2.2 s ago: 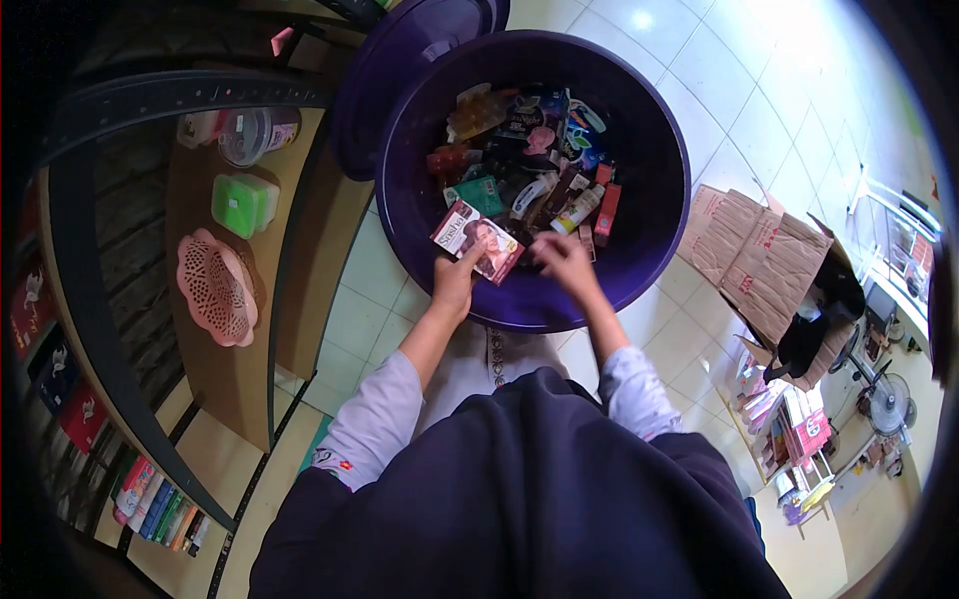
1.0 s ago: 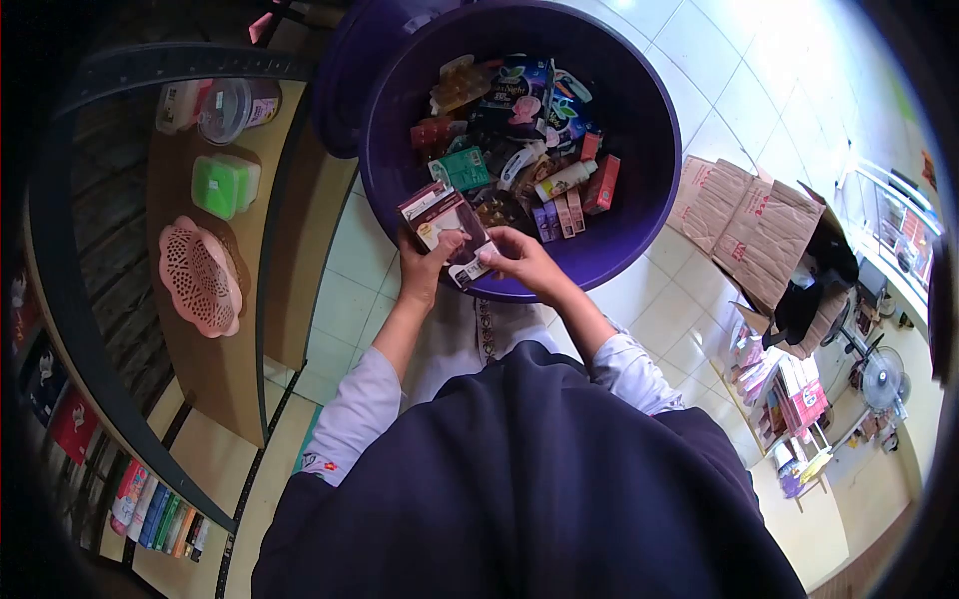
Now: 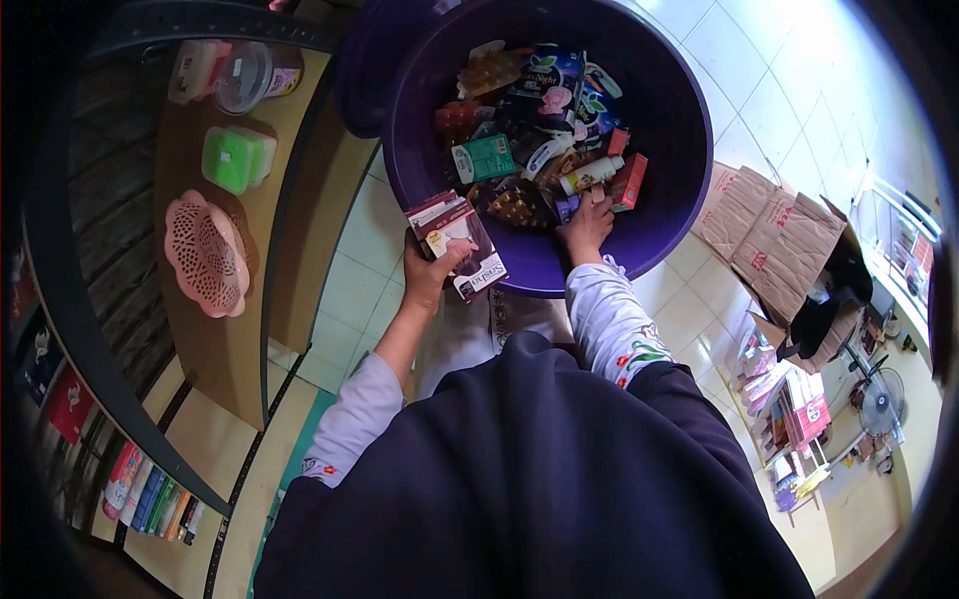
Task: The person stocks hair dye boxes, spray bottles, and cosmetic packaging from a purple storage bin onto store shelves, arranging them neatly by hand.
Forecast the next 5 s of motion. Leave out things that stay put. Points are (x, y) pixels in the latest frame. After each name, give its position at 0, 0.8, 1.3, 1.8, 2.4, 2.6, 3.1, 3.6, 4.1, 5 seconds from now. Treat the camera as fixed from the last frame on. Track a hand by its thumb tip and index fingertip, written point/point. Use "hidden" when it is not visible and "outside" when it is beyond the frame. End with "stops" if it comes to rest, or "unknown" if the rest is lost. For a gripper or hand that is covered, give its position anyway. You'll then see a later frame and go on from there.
stack of maroon Sasha hair dye boxes: (456, 244) (439, 302) (419, 483) outside hidden hidden hidden hidden hidden hidden
bunch of slim purple and peach cosmetic boxes: (580, 204) (587, 251) (592, 489) outside hidden hidden hidden hidden hidden hidden
black hair vitamin blister pack: hidden (608, 214) (701, 367) (753, 542) hidden hidden hidden hidden hidden (332, 231)
left hand: (465, 246)/(446, 220) (428, 302)/(433, 284) (356, 496)/(436, 428) outside/(396, 587) unknown
right hand: (565, 227)/(586, 194) (596, 262)/(634, 230) (662, 456)/(668, 348) (654, 594)/(667, 510) unknown

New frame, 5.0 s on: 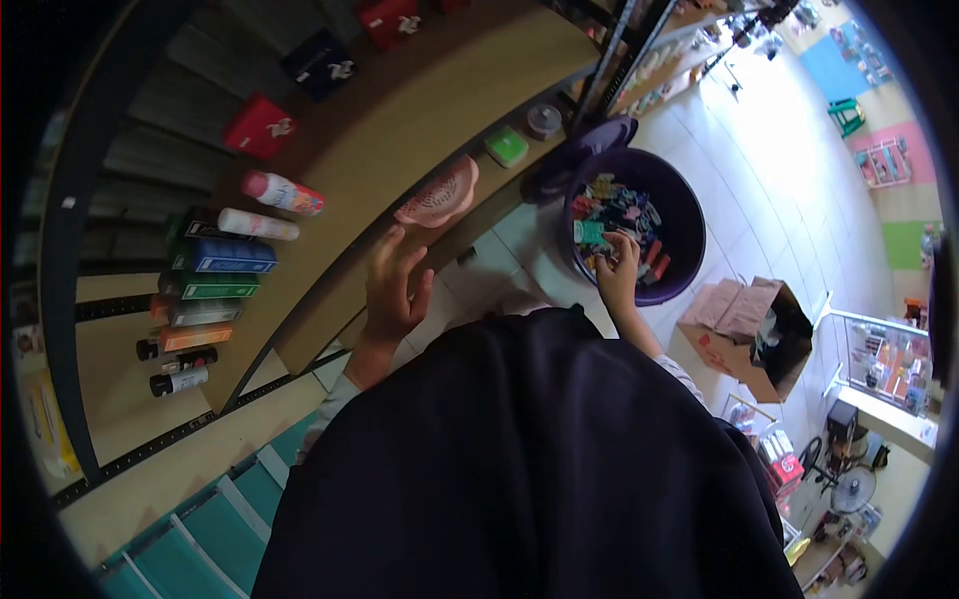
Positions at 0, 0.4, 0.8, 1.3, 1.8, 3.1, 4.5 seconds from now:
black hair vitamin blister pack: (466, 256) (466, 256) (466, 256) (466, 256) (466, 256) (452, 253) (578, 289)
green hair vitamin blister pack: (589, 232) (589, 232) (589, 232) (589, 232) (589, 232) (589, 223) (619, 260)
left hand: (427, 272)/(421, 249) (477, 307)/(475, 289) (539, 314)/(535, 300) (533, 291)/(528, 280) (484, 265)/(477, 263) (451, 258)/(450, 259) (634, 298)/(593, 256)
right hand: (600, 256)/(606, 235) (615, 273)/(619, 256) (655, 276)/(657, 262) (631, 267)/(632, 257) (604, 238)/(602, 222) (596, 225)/(595, 220) (651, 270)/(630, 254)

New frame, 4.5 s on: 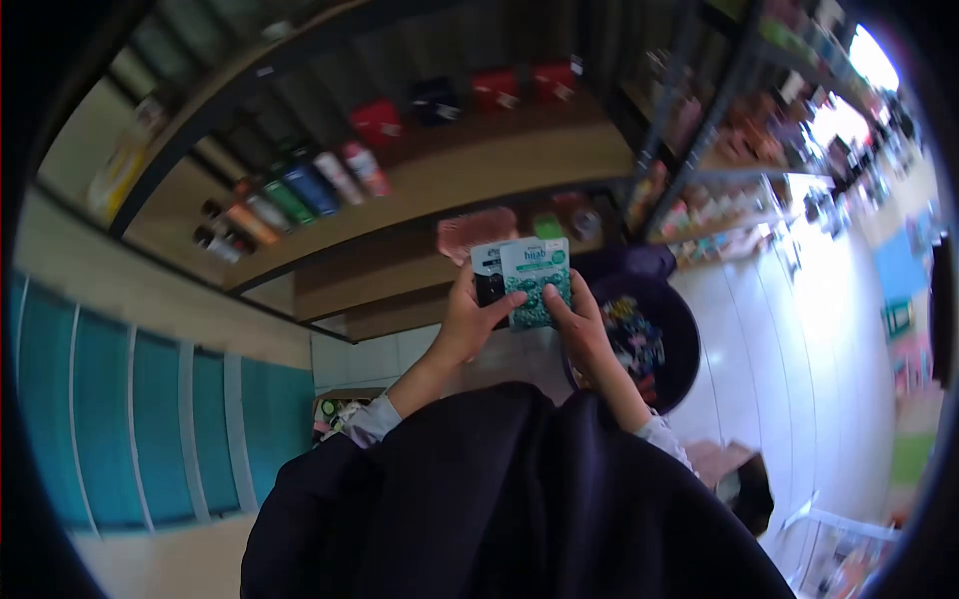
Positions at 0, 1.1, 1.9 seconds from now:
black hair vitamin blister pack: (489, 276) (160, 349) (160, 369)
green hair vitamin blister pack: (535, 280) (66, 216) (92, 197)
left hand: (525, 297)/(507, 257) (154, 350)/(148, 344) (155, 369)/(149, 368)
right hand: (550, 287)/(545, 279) (64, 194)/(62, 185) (93, 184)/(92, 175)

